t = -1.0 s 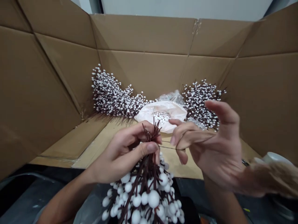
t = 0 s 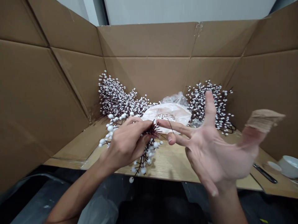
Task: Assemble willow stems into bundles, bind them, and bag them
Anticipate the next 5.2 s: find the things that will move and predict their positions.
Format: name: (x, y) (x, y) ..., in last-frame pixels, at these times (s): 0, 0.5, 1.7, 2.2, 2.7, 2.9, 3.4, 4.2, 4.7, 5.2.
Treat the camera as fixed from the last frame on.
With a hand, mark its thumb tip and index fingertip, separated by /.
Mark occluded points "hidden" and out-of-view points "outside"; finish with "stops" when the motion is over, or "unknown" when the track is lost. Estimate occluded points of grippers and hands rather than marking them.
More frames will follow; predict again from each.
bundle of white-budded willow stems: (135, 143) (130, 137) (131, 140) (126, 139) (121, 141) (119, 143) (117, 145) (118, 146) (119, 147) (123, 150)
thin dark rubber band: (169, 127) (171, 123) (174, 128) (169, 128) (170, 131) (175, 128) (165, 134) hidden hidden (170, 147)
left hand: (148, 131)/(156, 129) (150, 127)/(158, 131) (153, 135)/(158, 144) (155, 136)/(157, 144) (155, 137)/(163, 141) (153, 136)/(164, 136) (153, 140)/(168, 139) (155, 139)/(163, 138) (157, 142)/(161, 144) (157, 143)/(161, 147)
right hand: (277, 114)/(190, 90) (267, 136)/(213, 83) (248, 112)/(188, 91) (270, 105)/(161, 101) (217, 125)/(173, 99) (219, 105)/(187, 90) (224, 119)/(170, 100) (165, 221)/(140, 155) (163, 212)/(137, 173) (182, 193)/(154, 172)

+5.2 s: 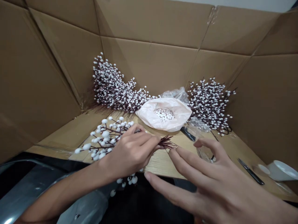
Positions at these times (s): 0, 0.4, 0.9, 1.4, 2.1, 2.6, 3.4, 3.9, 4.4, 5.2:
bundle of white-budded willow stems: (115, 146) (122, 147) (126, 149) (130, 157) (132, 179) (131, 183) (130, 165) (128, 157) (125, 150) (135, 173)
thin dark rubber band: (171, 147) (173, 149) (178, 154) (176, 157) (178, 166) (177, 165) (169, 158) (167, 146) (166, 136) (151, 120)
left hand: (156, 142)/(159, 146) (156, 146)/(162, 147) (161, 150)/(166, 152) (161, 158)/(164, 158) (169, 172)/(168, 179) (167, 170)/(167, 180) (163, 155)/(167, 156) unknown
right hand: (182, 204)/(151, 175) (187, 212)/(166, 178) (203, 213)/(173, 179) (201, 191)/(171, 176) (199, 185)/(175, 182) (203, 196)/(169, 181) (180, 183)/(163, 187) (161, 187)/(151, 180) (175, 174)/(177, 166) (171, 178)/(164, 155)

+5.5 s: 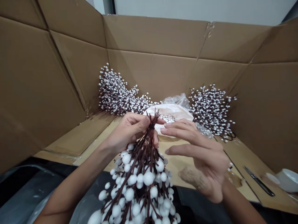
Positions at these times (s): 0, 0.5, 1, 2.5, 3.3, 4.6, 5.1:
bundle of white-budded willow stems: (143, 174) (140, 174) (139, 175) (133, 180) (120, 148) (81, 107) (78, 140)
thin dark rubber band: (152, 126) (152, 123) (152, 124) (142, 133) hidden hidden hidden
left hand: (155, 119)/(166, 124) (156, 118)/(160, 127) (156, 120)/(161, 126) (138, 120)/(159, 127) (144, 108)/(141, 108) unknown
right hand: (175, 174)/(166, 158) (160, 171)/(157, 147) (160, 181)/(155, 148) (155, 174)/(160, 152) (150, 124)/(135, 145) (88, 170)/(98, 170) (100, 202)/(114, 207)

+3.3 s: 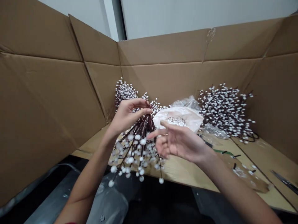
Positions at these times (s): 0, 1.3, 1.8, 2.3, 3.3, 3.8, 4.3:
bundle of white-budded willow stems: (137, 142) (110, 112) (108, 137) (119, 135) (98, 156) (76, 207) (103, 204)
large clear plastic bag: (109, 200) (109, 200) (109, 200) outside hidden hidden outside
right hand: (159, 123)/(148, 139) (115, 158)/(121, 161) (124, 184)/(134, 193) (128, 191)/(138, 202) (107, 209)/(122, 218) outside (139, 206)/(144, 212)

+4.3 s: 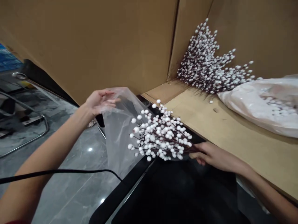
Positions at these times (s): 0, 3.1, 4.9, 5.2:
bundle of white-budded willow stems: (161, 135) (131, 142) hidden hidden
right hand: (191, 155)/(194, 161) (163, 137)/(166, 138) unknown

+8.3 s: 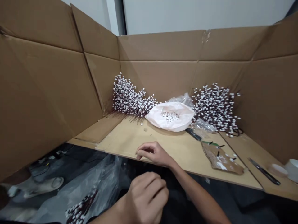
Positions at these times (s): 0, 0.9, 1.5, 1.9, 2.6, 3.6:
small brown scrap: (145, 129) (145, 128) (167, 121) (167, 121) stops
left hand: (158, 193)/(167, 199) (149, 129)/(148, 129) (168, 123)/(166, 122) (166, 121)/(166, 121) (167, 124)/(165, 122) (167, 121)/(166, 120)
right hand: (137, 153)/(136, 157) (158, 124)/(158, 130) (174, 117)/(169, 120) (169, 123)/(167, 121) (165, 125)/(163, 121) (166, 123)/(165, 123)

